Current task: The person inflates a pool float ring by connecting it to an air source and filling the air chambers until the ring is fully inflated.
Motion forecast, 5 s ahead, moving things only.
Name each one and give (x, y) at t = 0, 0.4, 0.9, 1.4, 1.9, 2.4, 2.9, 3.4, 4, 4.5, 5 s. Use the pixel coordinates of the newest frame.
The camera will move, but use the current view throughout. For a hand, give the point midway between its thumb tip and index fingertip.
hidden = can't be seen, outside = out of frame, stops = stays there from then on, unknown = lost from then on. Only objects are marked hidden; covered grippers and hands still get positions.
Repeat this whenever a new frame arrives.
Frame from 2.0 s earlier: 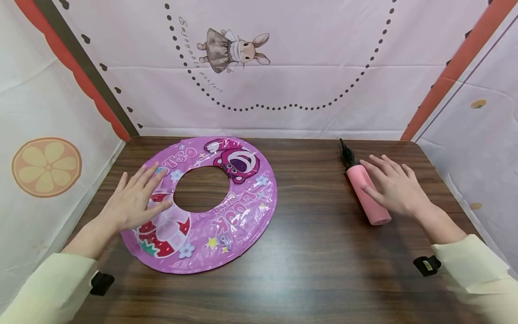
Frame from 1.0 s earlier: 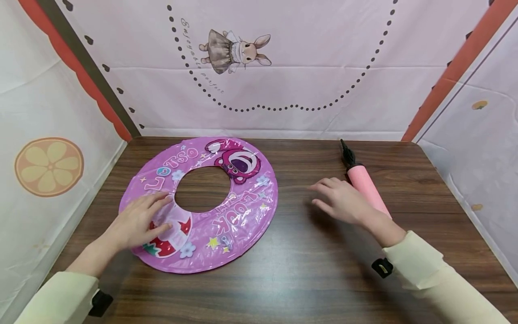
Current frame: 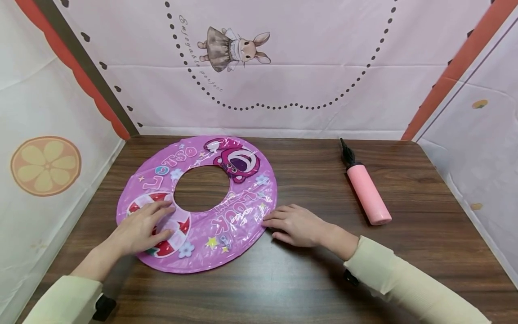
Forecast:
purple inflatable swim ring: (198, 203) (203, 203) (214, 200) (220, 198) (222, 198) (222, 198) (221, 197) (221, 197) (217, 198) (214, 196) (214, 195)
left hand: (169, 223) (177, 226) (194, 230) (204, 234) (209, 237) (214, 229) (217, 233) (221, 237) (214, 235) (209, 229) (222, 213)
right hand: (264, 231) (273, 218) (284, 198) (288, 186) (289, 184) (284, 218) (286, 220) (288, 205) (284, 210) (279, 211) (289, 196)

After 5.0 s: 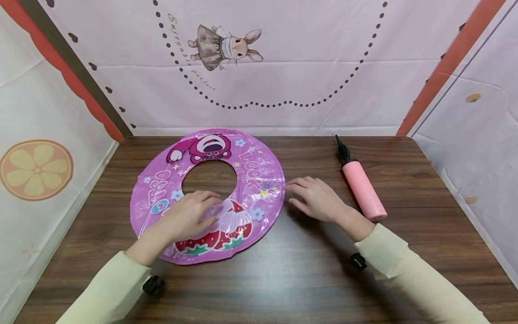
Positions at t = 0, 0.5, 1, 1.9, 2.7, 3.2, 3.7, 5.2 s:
pink hand pump with black nozzle: (361, 183) (361, 183) (361, 183) (361, 183) (360, 184) (360, 184) (359, 180) (327, 185)
left hand: (216, 213) (240, 192) (255, 187) (263, 187) (264, 187) (264, 187) (262, 184) (259, 185)
right hand: (284, 195) (319, 171) (344, 166) (356, 168) (359, 182) (360, 188) (360, 184) (339, 187)

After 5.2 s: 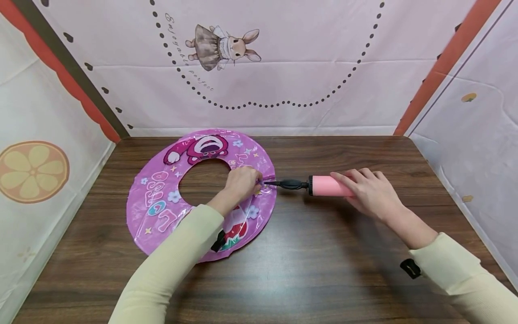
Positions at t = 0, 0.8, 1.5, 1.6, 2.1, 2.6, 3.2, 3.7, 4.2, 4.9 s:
pink hand pump with black nozzle: (325, 185) (322, 184) (319, 182) (318, 182) (315, 177) (317, 179) (317, 181) (316, 180) (316, 181) (313, 177)
right hand: (338, 187) (332, 183) (331, 181) (330, 181) (328, 171) (329, 176) (328, 178) (328, 177) (325, 182) (322, 175)

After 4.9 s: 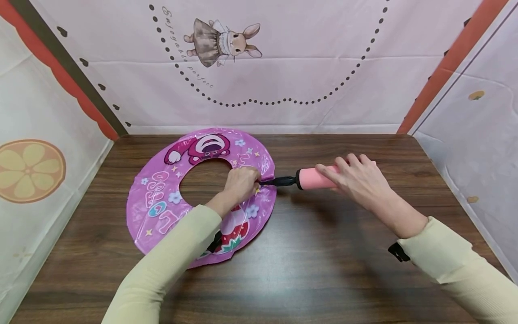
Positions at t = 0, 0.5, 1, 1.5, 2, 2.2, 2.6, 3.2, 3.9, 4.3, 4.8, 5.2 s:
pink hand pump with black nozzle: (316, 178) (313, 175) (313, 174) (314, 174) (316, 179) (317, 179) (317, 180) (317, 180) (318, 181) (317, 181) (327, 179) (378, 172)
left hand: (254, 184) (254, 184) (253, 184) (254, 184) (255, 184) (255, 184) (256, 184) (262, 183) (286, 184) stops
right hand: (325, 176) (321, 173) (320, 173) (319, 173) (322, 177) (323, 178) (328, 179) (330, 180) (329, 180) (329, 181) (345, 176) (401, 163)

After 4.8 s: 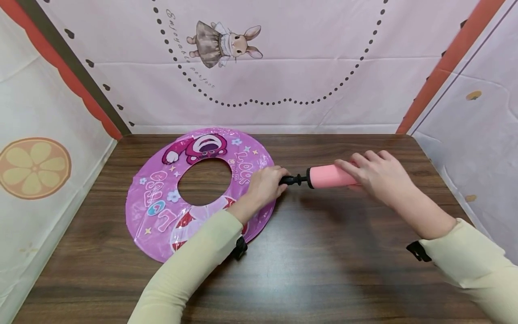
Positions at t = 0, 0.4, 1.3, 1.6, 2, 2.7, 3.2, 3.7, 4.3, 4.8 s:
pink hand pump with black nozzle: (325, 176) (375, 168) (316, 175) (344, 171) (345, 172) (333, 173) (331, 174) (320, 176) (347, 173) (317, 176)
right hand: (343, 173) (397, 159) (333, 170) (366, 162) (368, 162) (357, 166) (357, 166) (337, 170) (374, 164) (334, 170)

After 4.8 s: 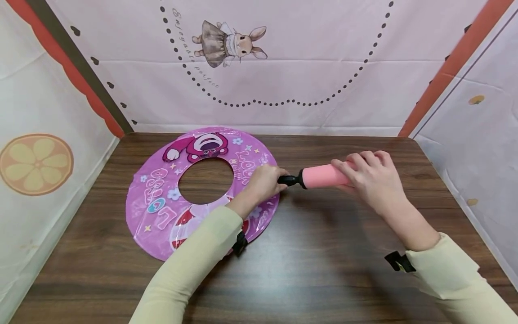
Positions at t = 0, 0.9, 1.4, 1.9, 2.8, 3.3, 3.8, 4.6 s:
pink hand pump with black nozzle: (320, 176) (324, 176) (333, 175) (339, 180) (381, 178) (326, 179) (338, 178) (324, 178)
right hand: (337, 171) (340, 171) (354, 169) (358, 176) (407, 177) (342, 177) (356, 175) (341, 175)

